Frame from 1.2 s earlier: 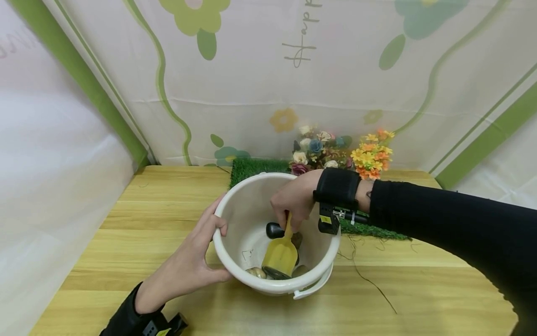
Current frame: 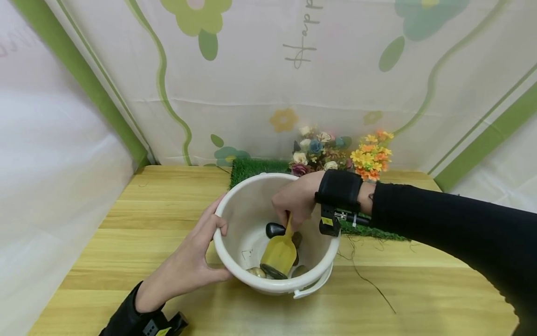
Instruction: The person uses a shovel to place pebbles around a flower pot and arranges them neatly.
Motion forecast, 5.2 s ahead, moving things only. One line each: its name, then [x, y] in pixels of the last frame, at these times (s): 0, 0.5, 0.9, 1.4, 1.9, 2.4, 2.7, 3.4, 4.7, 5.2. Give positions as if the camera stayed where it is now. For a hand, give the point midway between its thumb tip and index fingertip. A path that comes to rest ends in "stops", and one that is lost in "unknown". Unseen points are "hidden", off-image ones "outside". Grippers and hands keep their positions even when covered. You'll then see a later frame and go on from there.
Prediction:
yellow plastic shovel: [281, 247] [281, 247] [281, 247] [279, 246] [273, 247] [275, 245] [277, 244] [275, 244] [270, 251] [268, 252]
dark oval veined pebble: [274, 272] [273, 270] [273, 270] [270, 269] [261, 267] [262, 267] [262, 266] [260, 266] [248, 268] [249, 268]
right hand: [296, 223] [294, 225] [294, 226] [294, 225] [289, 232] [289, 233] [289, 232] [289, 232] [284, 240] [279, 241]

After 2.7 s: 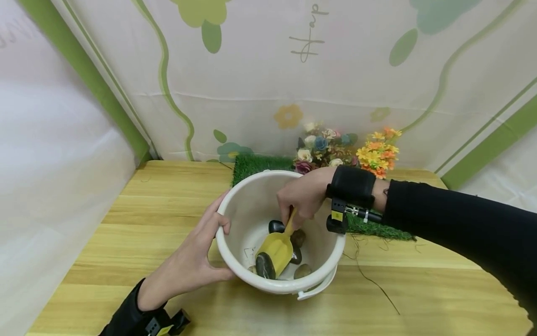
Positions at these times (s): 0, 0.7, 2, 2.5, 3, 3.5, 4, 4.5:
yellow plastic shovel: [280, 244] [279, 243] [274, 251] [271, 251] [271, 248] [272, 243] [275, 239] [277, 234]
dark oval veined pebble: [265, 266] [263, 265] [251, 268] [252, 267] [250, 264] [247, 261] [247, 257] [246, 253]
right hand: [293, 232] [293, 231] [288, 239] [282, 241] [284, 234] [289, 230] [292, 224] [297, 219]

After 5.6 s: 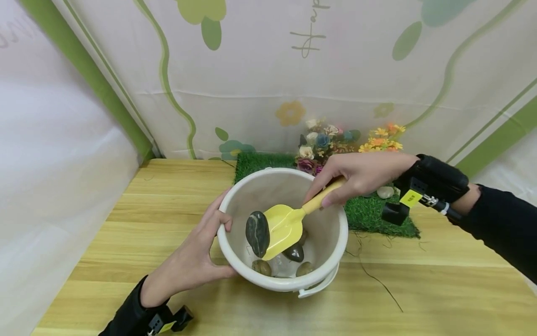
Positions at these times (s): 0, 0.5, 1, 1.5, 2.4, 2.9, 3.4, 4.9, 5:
yellow plastic shovel: [293, 220] [314, 205] [342, 192] [369, 184] [405, 193] [405, 201] [406, 204] [438, 177] [439, 174]
dark oval veined pebble: [258, 233] [278, 213] [307, 194] [347, 189] [389, 193] [390, 200] [389, 204] [371, 205] [371, 205]
right hand: [316, 207] [344, 192] [377, 182] [406, 177] [442, 194] [440, 203] [436, 206] [478, 185] [479, 181]

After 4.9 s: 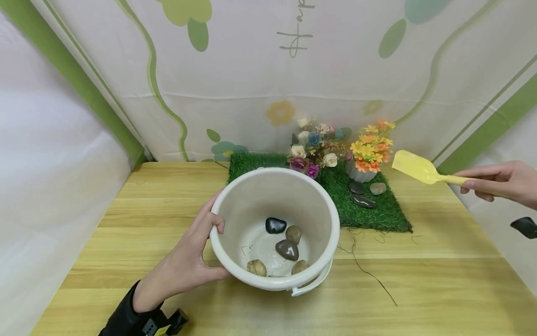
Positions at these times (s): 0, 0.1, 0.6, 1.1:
yellow plastic shovel: [428, 173] [428, 169] [392, 156] [330, 167]
right hand: [466, 179] [467, 175] [436, 156] [367, 160]

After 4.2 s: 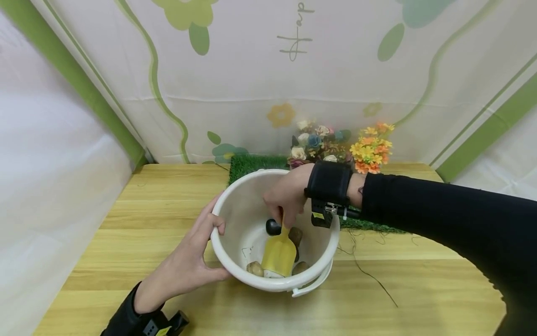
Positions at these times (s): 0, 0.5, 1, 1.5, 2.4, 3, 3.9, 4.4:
white pebble: [274, 274] hidden hidden hidden hidden hidden [264, 273] [262, 270]
right hand: [289, 220] [290, 233] [288, 235] [285, 229] [287, 227] [282, 241] [281, 232] [285, 224]

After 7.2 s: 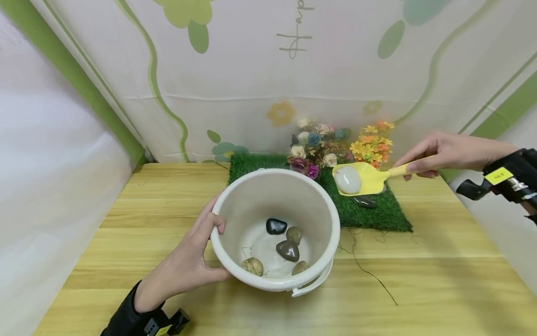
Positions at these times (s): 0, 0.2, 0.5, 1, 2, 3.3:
yellow plastic shovel: [374, 176] [380, 177] [377, 186] [369, 191] [369, 188] [397, 179]
right hand: [407, 169] [412, 172] [408, 183] [399, 191] [393, 189] [435, 177]

